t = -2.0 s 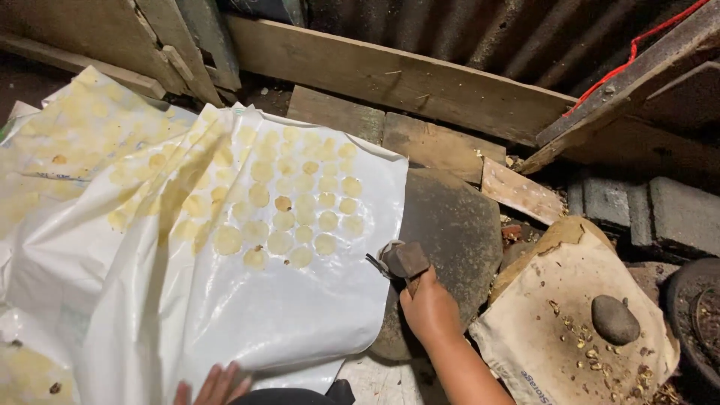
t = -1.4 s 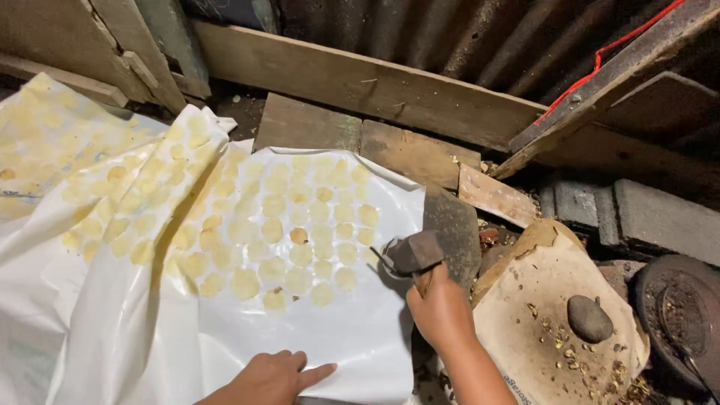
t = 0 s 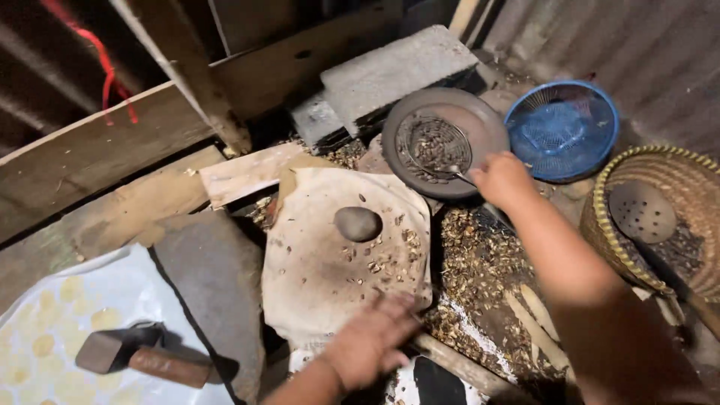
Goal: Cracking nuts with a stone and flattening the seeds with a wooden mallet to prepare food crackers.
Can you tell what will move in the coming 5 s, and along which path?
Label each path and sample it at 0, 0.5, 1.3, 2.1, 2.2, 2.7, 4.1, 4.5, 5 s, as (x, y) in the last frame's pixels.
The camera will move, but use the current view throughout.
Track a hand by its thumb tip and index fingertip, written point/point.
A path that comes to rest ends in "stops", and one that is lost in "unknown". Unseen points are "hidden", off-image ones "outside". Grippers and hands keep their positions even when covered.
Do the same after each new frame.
round grey stone: (358, 224) (358, 224) (358, 232) (383, 251) (379, 250) (375, 249) (369, 252) (378, 275) (372, 278)
long-handled wire strainer: (452, 169) (458, 184) stops
handful of nuts: hidden hidden (333, 272) (340, 267) (349, 267) (336, 262) stops
left hand: (410, 353)/(417, 310) (408, 347)/(408, 319) (322, 259)/(342, 252) (355, 271)/(351, 268) (360, 270)/(354, 267) (349, 270)/(346, 259) (347, 269)/(343, 256) (345, 271)/(337, 263) (348, 279)/(343, 268)
right hand: (474, 170)/(483, 169) (426, 160)/(444, 152) (356, 232)/(351, 215) (385, 266)/(382, 239) (383, 259)/(379, 235) (378, 257)/(379, 235) (370, 261)/(369, 237) (377, 291)/(366, 271) (375, 295)/(359, 275)

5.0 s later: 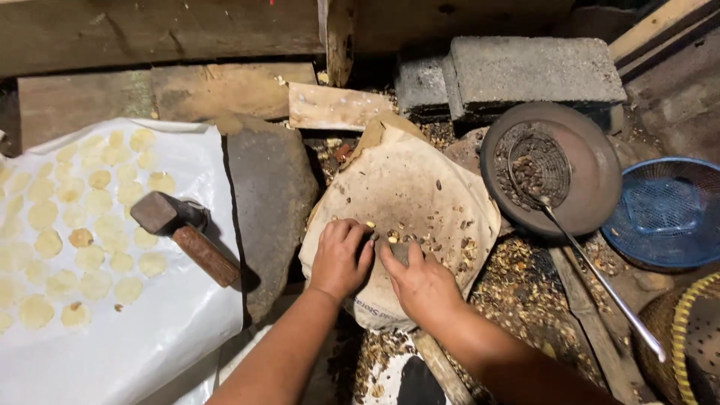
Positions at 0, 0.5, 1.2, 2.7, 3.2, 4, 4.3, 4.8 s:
round grey stone: (399, 254) (400, 255) (411, 245) (398, 220) (398, 213) (391, 207) (392, 225) (389, 208)
left hand: (373, 245)/(371, 233) (371, 248)/(370, 235) (382, 251)/(375, 238) (369, 227)/(367, 223) (367, 229)/(365, 217) (360, 230)/(359, 216) (372, 229)/(368, 223) (359, 230)/(360, 216)
right hand: (393, 271)/(385, 246) (392, 271)/(392, 239) (408, 256)/(411, 232) (396, 236)/(396, 212) (394, 226)/(397, 198) (388, 221)/(389, 193) (393, 237)/(388, 212) (390, 224)/(389, 197)

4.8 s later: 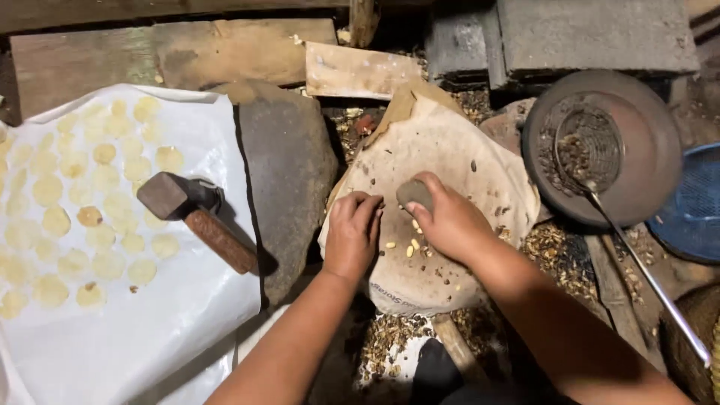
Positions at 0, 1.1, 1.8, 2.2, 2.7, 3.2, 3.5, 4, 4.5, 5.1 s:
round grey stone: (414, 195) (399, 214) (405, 202) (386, 202) (390, 205) (436, 189) (447, 198) stops
left hand: (380, 217)/(381, 202) (375, 219)/(373, 212) (364, 220)/(374, 201) (369, 225)/(356, 193) (369, 228)/(359, 196) (357, 227)/(349, 194) (362, 227)/(365, 198) (353, 211)/(353, 210) (326, 226)/(331, 242) (347, 237)/(345, 229)
right hand: (414, 212)/(414, 182) (401, 230)/(398, 201) (402, 214)/(403, 185) (389, 225)/(383, 195) (394, 217)/(393, 188) (431, 212)/(420, 179) (419, 237)/(410, 235) (402, 250)/(403, 242) (398, 245)/(398, 235) (389, 270)/(382, 258)

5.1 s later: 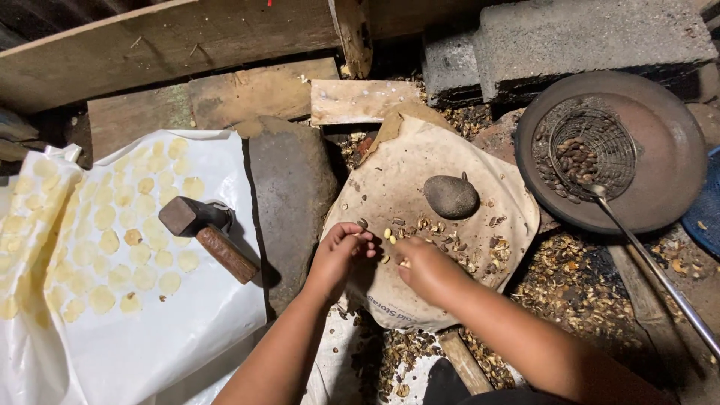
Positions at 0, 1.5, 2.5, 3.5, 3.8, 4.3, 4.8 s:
square-headed mallet with wooden handle: (205, 231) (205, 231) (264, 190) (219, 102) (250, 160) (214, 142) (219, 159)
handful of nuts: (390, 239) (153, 177) hidden (208, 221) (208, 221) (208, 221) hidden
left hand: (363, 239)/(362, 232) (134, 149)/(168, 149) (227, 206)/(225, 200) (271, 166)/(263, 162) (214, 210)/(206, 204) (251, 188)/(249, 187) (203, 212)/(202, 203)
right hand: (403, 269)/(397, 258) (296, 248)/(309, 225) (290, 215)/(311, 189) (263, 143)/(290, 130) (283, 179)/(299, 166) (259, 171)/(284, 153) (265, 177)/(279, 157)

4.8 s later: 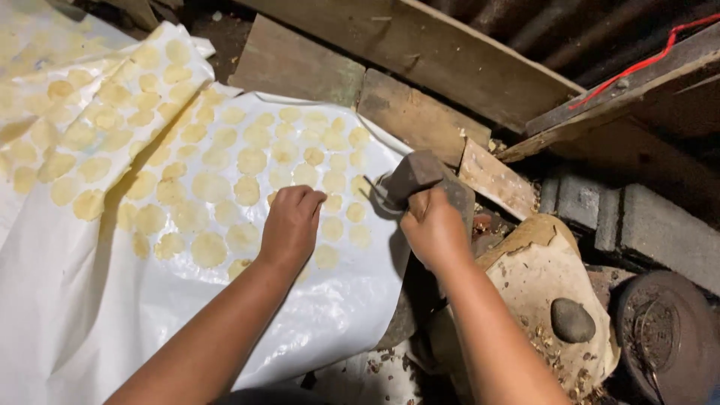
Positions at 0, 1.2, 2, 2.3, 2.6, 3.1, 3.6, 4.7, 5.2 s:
square-headed mallet with wooden handle: (412, 186) (402, 203) (425, 215) (404, 234) (404, 231) (441, 178) (398, 184) (419, 216) (468, 115)
left hand: (321, 204)/(326, 196) (326, 216)/(329, 209) (340, 232)/(323, 193) (324, 227)/(321, 219) (337, 224)/(338, 220) (367, 185)/(373, 160) (311, 229)/(314, 220) (311, 241)/(317, 234) (364, 167)/(365, 140)
right hand: (413, 215)/(428, 202) (405, 228)/(420, 217) (417, 249)/(439, 240) (408, 258)/(426, 243) (407, 256)/(435, 236) (421, 208)/(443, 198) (404, 209)/(429, 196) (415, 249)/(445, 232) (429, 159)/(451, 149)

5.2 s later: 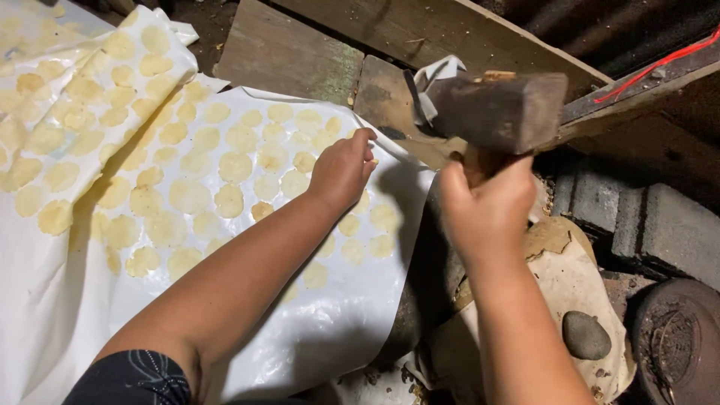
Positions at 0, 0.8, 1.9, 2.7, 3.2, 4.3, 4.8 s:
square-headed mallet with wooden handle: (489, 121) (403, 180) (532, 161) (425, 212) (421, 288) (463, 193) (429, 222)
white plastic sheet with flattened crackers: (191, 225) (191, 225) (191, 225) (190, 254) (201, 223) stops
left hand: (369, 169)/(371, 140) (313, 261)/(306, 251) (402, 181)/(411, 158) (306, 238)/(289, 196) (286, 198)/(289, 188) (363, 314)/(373, 286) (292, 219)/(296, 210)
right hand: (442, 166)/(466, 157) (407, 217)/(421, 206) (483, 203)/(503, 183) (425, 250)/(446, 234) (414, 321)/(436, 307) (447, 236)/(478, 221) (421, 256)/(447, 241)

